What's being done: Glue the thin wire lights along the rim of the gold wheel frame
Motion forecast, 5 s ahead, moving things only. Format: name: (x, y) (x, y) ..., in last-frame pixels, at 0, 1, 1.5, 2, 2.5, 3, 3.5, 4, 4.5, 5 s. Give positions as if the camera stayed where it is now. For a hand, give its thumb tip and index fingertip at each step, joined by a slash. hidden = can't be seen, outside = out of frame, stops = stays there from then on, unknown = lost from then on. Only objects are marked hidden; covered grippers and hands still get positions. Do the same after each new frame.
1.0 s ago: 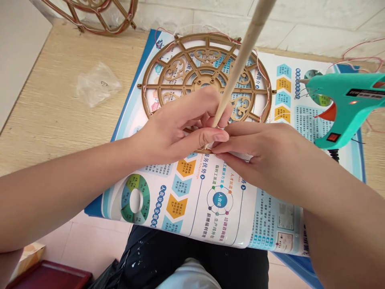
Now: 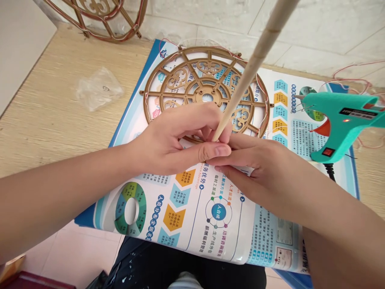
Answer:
long wooden stick: (249, 71) (280, 69) (286, 59) (282, 62) (284, 50) (332, 90) (306, 67) (342, 54) (324, 44) (278, 19)
left hand: (234, 153)/(216, 155) (231, 156)/(221, 155) (232, 155)/(217, 156) (231, 155)/(216, 155) (232, 153)/(214, 154) (232, 160)/(220, 162) (237, 164)/(216, 164) (237, 160)/(217, 160) (239, 154)/(224, 154) (240, 150)/(226, 151)
right hand: (219, 163)/(207, 175) (218, 172)/(198, 174) (218, 181)/(210, 181) (218, 179)/(211, 176) (222, 177)/(203, 170) (225, 173)/(203, 171) (226, 176)/(210, 180) (236, 182)/(208, 175) (237, 181)/(215, 179) (255, 146)/(242, 157)

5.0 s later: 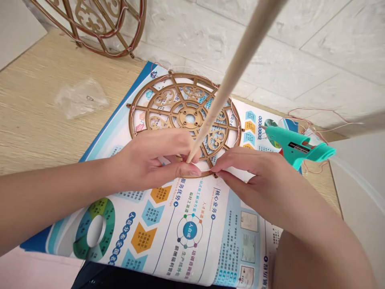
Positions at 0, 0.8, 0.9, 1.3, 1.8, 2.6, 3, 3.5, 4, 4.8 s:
long wooden stick: (229, 82) (216, 84) (217, 83) (222, 77) (242, 81) (252, 98) (243, 113) (224, 129) (227, 127) (242, 113)
left hand: (203, 174)/(193, 173) (201, 170)/(188, 171) (201, 170)/(188, 171) (199, 166)/(188, 167) (198, 166)/(187, 164) (199, 171)/(191, 169) (199, 175)/(197, 169) (180, 240)/(187, 215) (195, 234)/(193, 195) (192, 222)/(194, 186)
right hand: (223, 168)/(211, 177) (224, 170)/(209, 172) (224, 169)/(208, 174) (213, 175)/(202, 176) (194, 173)/(182, 177) (184, 168)/(191, 179) (180, 172)/(183, 179) (171, 179)/(174, 178) (167, 181)/(174, 178) (176, 171)/(173, 174)

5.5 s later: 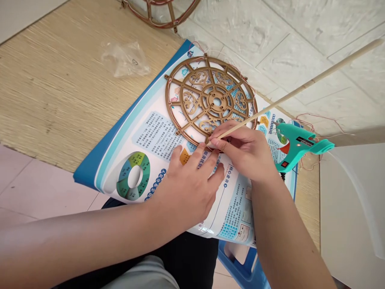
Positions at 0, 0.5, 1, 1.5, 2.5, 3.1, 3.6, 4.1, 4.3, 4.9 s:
long wooden stick: (292, 94) (274, 107) (278, 103) (275, 115) (268, 120) (266, 122) (269, 122) (269, 118) (267, 120) (265, 117)
right hand: (211, 141)/(210, 141) (208, 142)/(206, 143) (207, 140)/(203, 143) (209, 139)/(204, 143) (206, 142)/(201, 144) stops

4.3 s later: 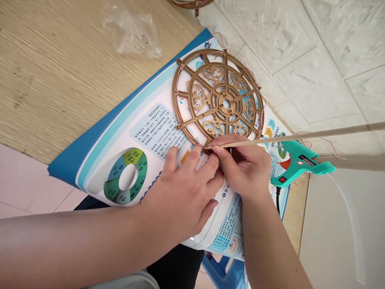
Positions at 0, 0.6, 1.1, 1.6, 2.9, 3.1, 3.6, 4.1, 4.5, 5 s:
long wooden stick: (294, 137) (292, 133) (293, 131) (310, 124) (317, 125) (323, 122) (312, 121) (300, 115) (315, 93) (348, 111)
left hand: (216, 192)/(220, 169) (216, 193)/(219, 168) (212, 194)/(214, 165) (208, 193)/(208, 161) (209, 182)/(211, 161) (208, 181)/(211, 161) (213, 179)/(215, 157) (212, 180)/(216, 159) (222, 184)/(221, 164) (229, 189)/(226, 165)
right hand: (214, 146)/(208, 150) (213, 145)/(207, 150) (214, 144)/(209, 149) (215, 144)/(211, 146) (217, 144)/(213, 147) (218, 143)/(213, 146) (219, 143)/(214, 145) (216, 142)/(213, 146) (215, 142)/(213, 149) (255, 142)/(239, 147)

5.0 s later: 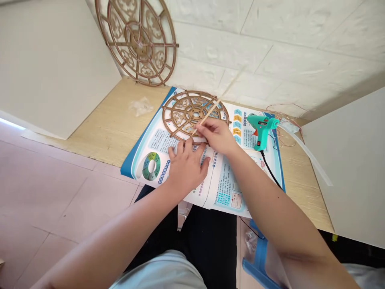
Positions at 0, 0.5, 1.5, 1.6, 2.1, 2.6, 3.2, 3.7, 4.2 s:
long wooden stick: (220, 100) (253, 84) (235, 115) (236, 115) (239, 113) (240, 113) (236, 113) (240, 86) (238, 83)
left hand: (206, 157)/(203, 146) (208, 157)/(207, 145) (207, 156)/(206, 144) (207, 155)/(206, 144) (206, 155)/(206, 144) (206, 154)/(206, 145) (206, 155)/(206, 145) (208, 158)/(206, 143) (214, 158)/(206, 143)
right hand: (195, 125)/(197, 131) (215, 112)/(217, 121) (212, 139)/(211, 143) (211, 139)/(211, 143) (210, 137)/(212, 144) (210, 138)/(212, 145) (211, 135)/(211, 141) (220, 117)/(232, 130) (217, 117)/(228, 131)

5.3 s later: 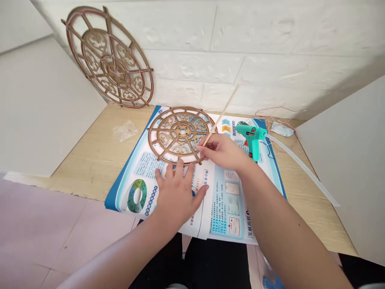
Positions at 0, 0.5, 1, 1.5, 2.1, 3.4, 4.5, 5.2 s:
long wooden stick: (220, 117) (214, 133) (218, 136) (222, 129) (188, 135) (185, 143) (213, 193) (208, 181)
left hand: (202, 183)/(192, 163) (203, 184)/(192, 163) (202, 183)/(192, 163) (199, 183)/(192, 163) (198, 182)/(187, 164) (171, 171)/(176, 170) (168, 173)/(174, 174) (169, 168)/(175, 167)
right hand: (196, 148)/(199, 155) (198, 157)/(200, 164) (197, 158)/(198, 165) (195, 156)/(197, 162) (177, 153)/(176, 158) (173, 158)/(172, 161) (231, 208)/(255, 226) (231, 145)/(235, 148)

